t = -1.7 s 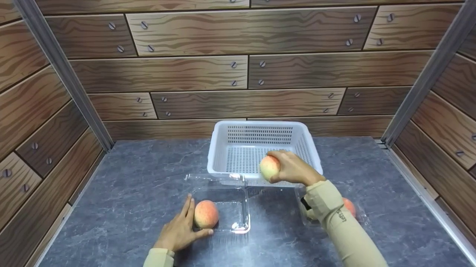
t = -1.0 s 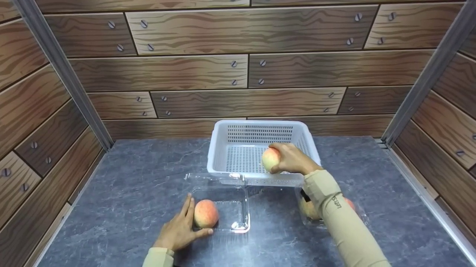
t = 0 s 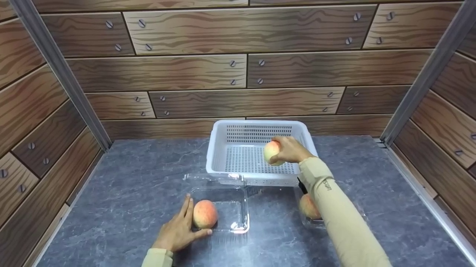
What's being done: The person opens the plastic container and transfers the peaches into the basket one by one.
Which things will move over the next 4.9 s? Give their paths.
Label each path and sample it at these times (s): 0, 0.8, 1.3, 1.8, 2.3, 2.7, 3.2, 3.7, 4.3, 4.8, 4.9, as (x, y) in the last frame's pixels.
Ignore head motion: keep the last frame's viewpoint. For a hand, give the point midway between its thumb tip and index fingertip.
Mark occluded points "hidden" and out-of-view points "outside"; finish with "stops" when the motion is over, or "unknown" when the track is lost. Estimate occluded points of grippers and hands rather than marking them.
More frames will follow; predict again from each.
red-yellow peach: (274, 153) (281, 155) (284, 161) (285, 164) stops
right hand: (277, 155) (283, 157) (286, 163) (288, 168) (290, 168) (293, 168) (294, 164) (290, 158) (287, 161) stops

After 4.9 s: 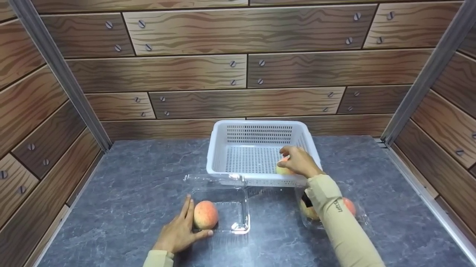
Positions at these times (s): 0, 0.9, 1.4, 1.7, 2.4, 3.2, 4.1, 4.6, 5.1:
right hand: (285, 161) (280, 164) (275, 166) (273, 168) (270, 172) (263, 178) (257, 187) (256, 192) (254, 194)

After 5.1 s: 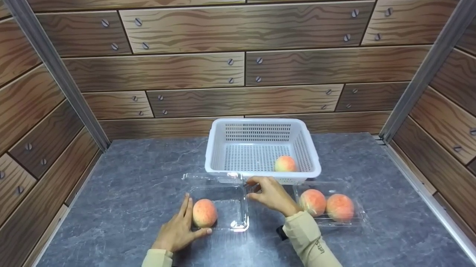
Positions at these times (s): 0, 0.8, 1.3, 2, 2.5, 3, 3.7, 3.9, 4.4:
right hand: (253, 192) (248, 196) (246, 196) (235, 200) (228, 203) (223, 205) (216, 209) (214, 210) (213, 213)

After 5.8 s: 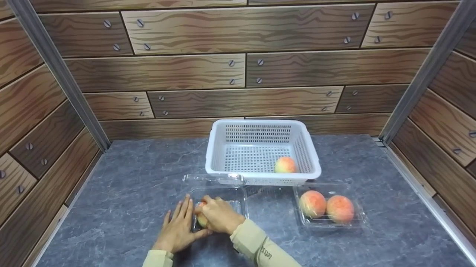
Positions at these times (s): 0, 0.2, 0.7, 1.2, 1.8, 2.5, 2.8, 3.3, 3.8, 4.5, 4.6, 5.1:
red-yellow peach: (207, 214) (210, 214) (222, 212) (223, 212) (223, 213) (223, 213) (223, 213) (224, 214) (224, 210) (225, 209) (226, 208) (229, 207)
right hand: (208, 221) (210, 217) (222, 214) (220, 213) (222, 214) (225, 217) (224, 216) (225, 217) (225, 217) (227, 216) (227, 215) (231, 213)

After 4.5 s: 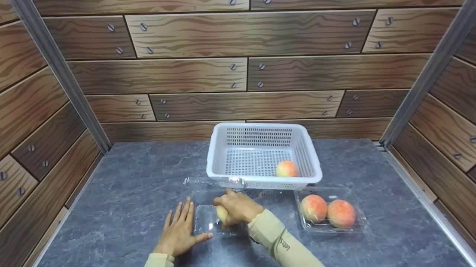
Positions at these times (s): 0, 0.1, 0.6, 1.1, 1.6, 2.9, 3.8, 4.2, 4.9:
red-yellow peach: (226, 212) (226, 212) (230, 210) (234, 209) (238, 208) (247, 208) (256, 198) (259, 194) (262, 187)
right hand: (227, 219) (227, 219) (232, 217) (236, 214) (239, 216) (249, 217) (256, 208) (259, 205) (263, 196)

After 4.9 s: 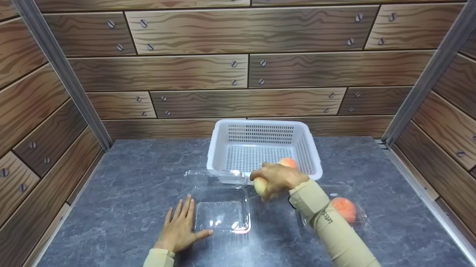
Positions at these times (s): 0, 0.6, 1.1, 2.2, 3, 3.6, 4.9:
red-yellow peach: (263, 184) (264, 178) (266, 175) (266, 169) (264, 167) (263, 163) (265, 157)
right hand: (263, 193) (265, 188) (266, 185) (267, 181) (265, 178) (265, 173) (267, 161)

